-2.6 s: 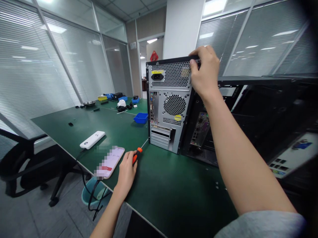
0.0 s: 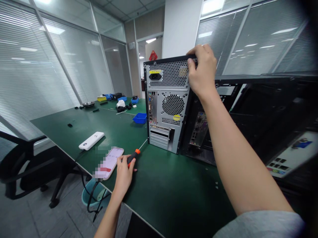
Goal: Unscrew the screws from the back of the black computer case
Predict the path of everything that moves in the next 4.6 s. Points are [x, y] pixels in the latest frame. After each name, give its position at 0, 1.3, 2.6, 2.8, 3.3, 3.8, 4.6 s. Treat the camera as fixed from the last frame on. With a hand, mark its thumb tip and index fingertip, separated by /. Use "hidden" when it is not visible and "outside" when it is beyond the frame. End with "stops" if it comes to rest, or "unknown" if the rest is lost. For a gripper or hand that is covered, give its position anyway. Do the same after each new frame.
left hand: [133, 159]/[132, 156] [133, 159]/[132, 154] [134, 156]/[136, 151] [132, 158]/[137, 151] [130, 160]/[140, 152] [136, 161]/[140, 154] [132, 155]/[127, 149]

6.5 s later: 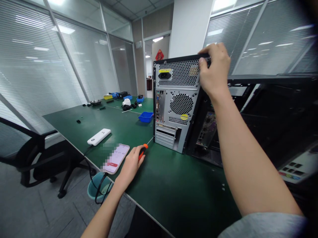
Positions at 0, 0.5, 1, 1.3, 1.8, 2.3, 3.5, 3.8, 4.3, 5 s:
left hand: [143, 155]/[145, 148] [141, 156]/[148, 148] [139, 157]/[148, 148] [138, 157]/[147, 148] [139, 157]/[149, 149] [143, 156]/[149, 149] [142, 150]/[141, 147] [141, 149]/[140, 146] [143, 151]/[143, 146] [143, 150]/[143, 146]
right hand: [201, 62]/[196, 59] [201, 62]/[197, 59] [202, 63]/[198, 59] [202, 63]/[198, 59] [202, 62]/[198, 59] [202, 63]/[199, 59] [202, 55]/[200, 58] [204, 61]/[201, 58] stops

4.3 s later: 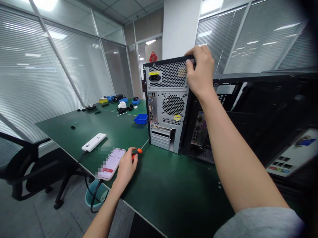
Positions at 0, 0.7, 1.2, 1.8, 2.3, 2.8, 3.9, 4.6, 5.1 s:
left hand: [137, 155]/[137, 150] [137, 154]/[137, 149] [138, 155]/[138, 149] [137, 156]/[140, 151] [137, 156]/[141, 151] [137, 157]/[141, 152] [138, 158]/[142, 155] [139, 156]/[136, 153] [139, 155]/[134, 155]

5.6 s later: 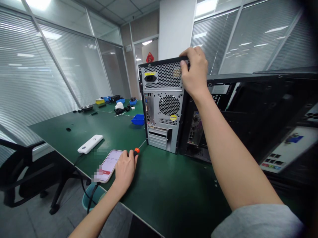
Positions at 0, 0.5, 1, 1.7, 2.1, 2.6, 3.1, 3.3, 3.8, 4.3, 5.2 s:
left hand: [136, 156]/[132, 156] [136, 156]/[133, 156] [136, 156]/[134, 155] [136, 156]/[132, 156] [137, 156]/[134, 155] [137, 157]/[135, 153] [136, 157]/[135, 153] [136, 157]/[136, 152] [137, 157]/[137, 153] [138, 155]/[135, 154] [136, 156]/[138, 150]

